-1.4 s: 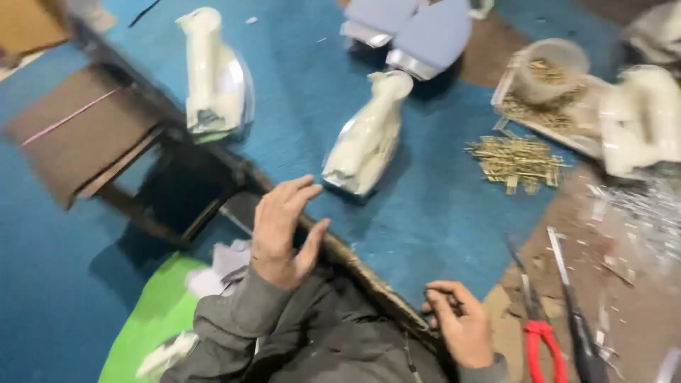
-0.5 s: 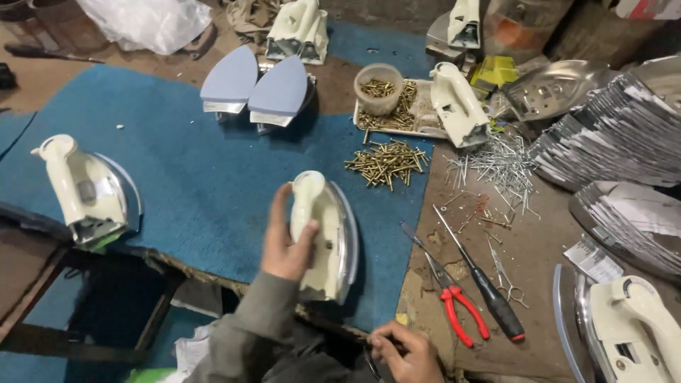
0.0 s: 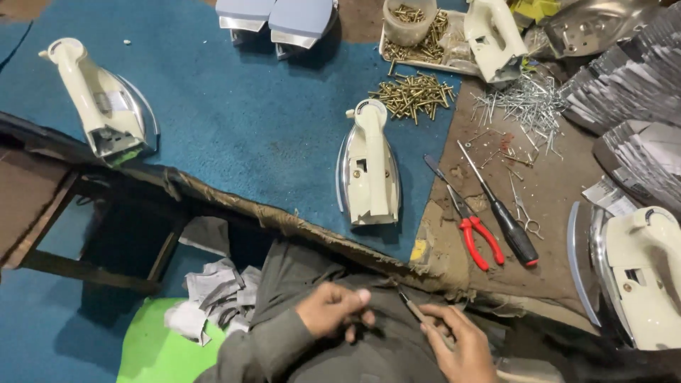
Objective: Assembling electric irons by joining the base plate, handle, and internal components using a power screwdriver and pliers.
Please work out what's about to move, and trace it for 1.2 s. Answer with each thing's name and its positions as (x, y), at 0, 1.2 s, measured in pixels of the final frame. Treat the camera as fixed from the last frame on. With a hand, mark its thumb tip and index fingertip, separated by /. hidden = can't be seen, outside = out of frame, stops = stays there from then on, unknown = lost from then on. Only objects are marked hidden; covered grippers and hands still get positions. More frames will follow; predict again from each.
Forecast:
beige power cord with test leads: (415, 311) (393, 306)
left hand: (369, 292)/(370, 324) (382, 232)/(383, 248)
right hand: (424, 325)/(419, 310) (403, 243)/(396, 262)

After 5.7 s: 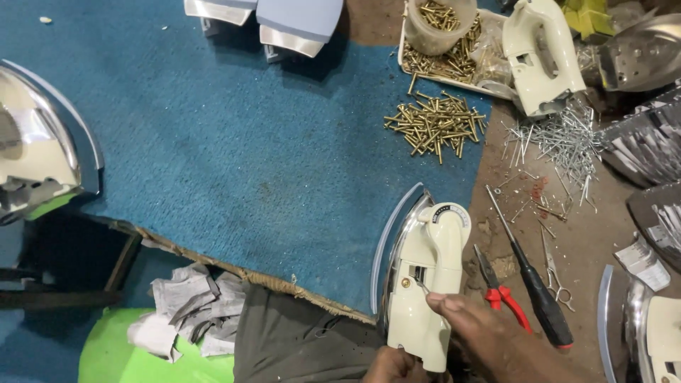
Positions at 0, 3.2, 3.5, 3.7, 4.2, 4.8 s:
assembled cream electric iron: (424, 282) (503, 332) (503, 332) (503, 332) (503, 332) (420, 297)
curved silver label plate: hidden outside (534, 324) (475, 331) (499, 354) (404, 283)
right hand: (452, 371)/(433, 302) outside (553, 349)/(548, 335) (478, 346)/(462, 316) (506, 346)/(501, 316) (437, 278)/(441, 270)

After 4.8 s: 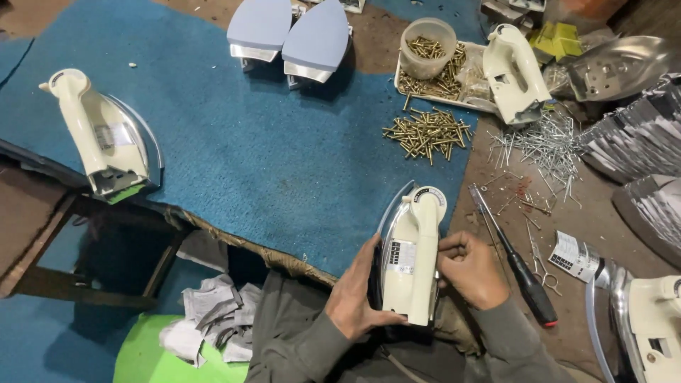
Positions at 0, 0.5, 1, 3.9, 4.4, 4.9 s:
assembled cream electric iron: (412, 255) (420, 252) (427, 250) hidden hidden hidden
iron soleplate with brown weight: (316, 40) (316, 40) (316, 40) (330, 9) (373, 147) (389, 195)
left hand: (409, 320)/(375, 236) (410, 314)/(394, 246) (415, 309)/(397, 245) (362, 25)/(341, 4) (358, 137)/(368, 124) unknown
right hand: (436, 258)/(440, 251) (436, 256)/(439, 253) (428, 264)/(445, 276) unknown

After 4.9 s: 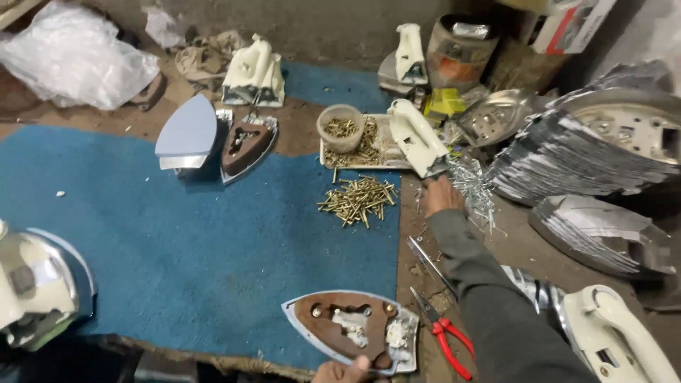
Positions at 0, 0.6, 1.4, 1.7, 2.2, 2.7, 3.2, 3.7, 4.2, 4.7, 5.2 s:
iron soleplate with brown weight: (328, 287) (354, 330) (354, 343) (355, 339) (355, 336) (360, 335) (352, 358) stops
thin steel pin: hidden (459, 203) (325, 321) (332, 320) (338, 321) (324, 312) hidden hidden hidden hidden hidden
chrome iron cover shell: (601, 232) (601, 232) (601, 232) (601, 232) (601, 232) (613, 233) (609, 235) outside outside outside outside
white protective paper wrap: (598, 218) (598, 218) (598, 218) (598, 218) (598, 218) (624, 223) (673, 272) outside outside hidden hidden
right hand: (426, 193)/(427, 185) (480, 208)/(481, 198) (438, 343)/(445, 328) (433, 336)/(439, 327) (434, 335)/(437, 327) (563, 214)/(561, 203) (567, 215)/(597, 215) outside outside outside outside/(294, 373)

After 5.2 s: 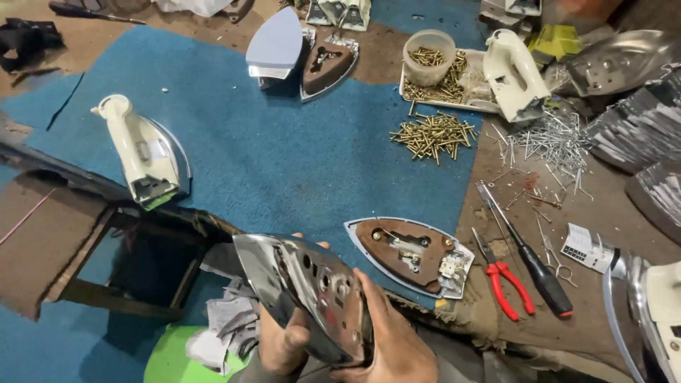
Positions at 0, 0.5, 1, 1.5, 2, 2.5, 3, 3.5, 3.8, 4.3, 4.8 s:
iron soleplate with brown weight: (410, 256) (410, 256) (410, 256) (411, 270) (391, 280) (384, 271) (388, 275) (380, 248) (377, 241) (392, 261) (402, 263)
thin steel pin: hidden hidden hidden hidden hidden hidden (378, 224) (387, 215) (393, 208) (405, 196) hidden
chrome iron cover shell: (309, 298) (390, 245) (400, 238) (416, 249) (399, 268) (393, 261) (395, 264) (385, 236) (381, 229) (401, 247) (404, 265)
cream plastic iron handle: (515, 77) (515, 77) (515, 77) (515, 77) (515, 77) (515, 77) (515, 77) (515, 77) (513, 71) (465, 198) (461, 205)
left hand: (302, 324)/(291, 240) (354, 282)/(302, 185) (369, 251)/(360, 194) (377, 267)/(376, 212) (353, 258)/(372, 218) (368, 311)/(375, 269) (383, 279)/(395, 256) (387, 286)/(389, 260) (378, 272)/(386, 256) (397, 287)/(403, 236) (407, 285)/(411, 229)
right hand: (331, 369)/(356, 264) (422, 303)/(457, 218) (436, 292)/(456, 205) (432, 306)/(459, 236) (388, 322)/(445, 271) (377, 322)/(437, 279) (437, 314)/(433, 312) (476, 277)/(476, 282) (516, 87)/(566, 45) (508, 183)/(478, 183) (510, 187)/(483, 181)

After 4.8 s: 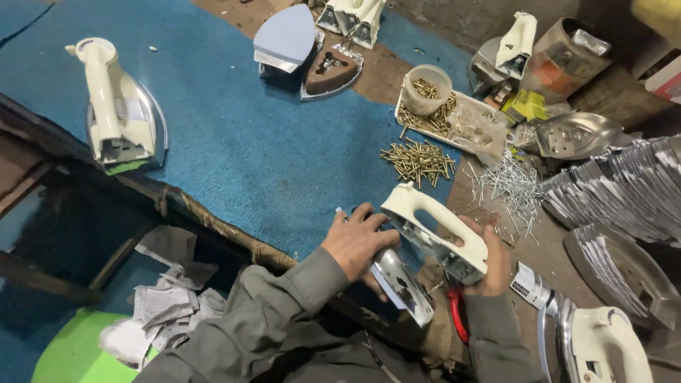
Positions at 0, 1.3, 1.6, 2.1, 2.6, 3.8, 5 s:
iron soleplate with brown weight: (385, 279) (392, 265) (335, 286) (333, 271) (330, 280) (374, 252) (373, 252)
chrome iron cover shell: (399, 282) (411, 266) (341, 296) (338, 275) hidden (390, 259) (388, 259)
cream plastic iron handle: (436, 232) (432, 240) (363, 289) (359, 249) (353, 274) (356, 264) (348, 258)
left hand: (382, 301)/(394, 247) (392, 283)/(386, 221) (334, 324)/(335, 239) (359, 225)/(357, 192) (356, 227)/(354, 190) (376, 228)/(369, 187) (373, 226)/(371, 194)
right hand: (490, 225)/(464, 215) (474, 244)/(452, 229) (382, 339)/(379, 314) (367, 293)/(371, 264) (323, 217)/(339, 181) (429, 273)/(399, 273) (506, 219)/(502, 213)

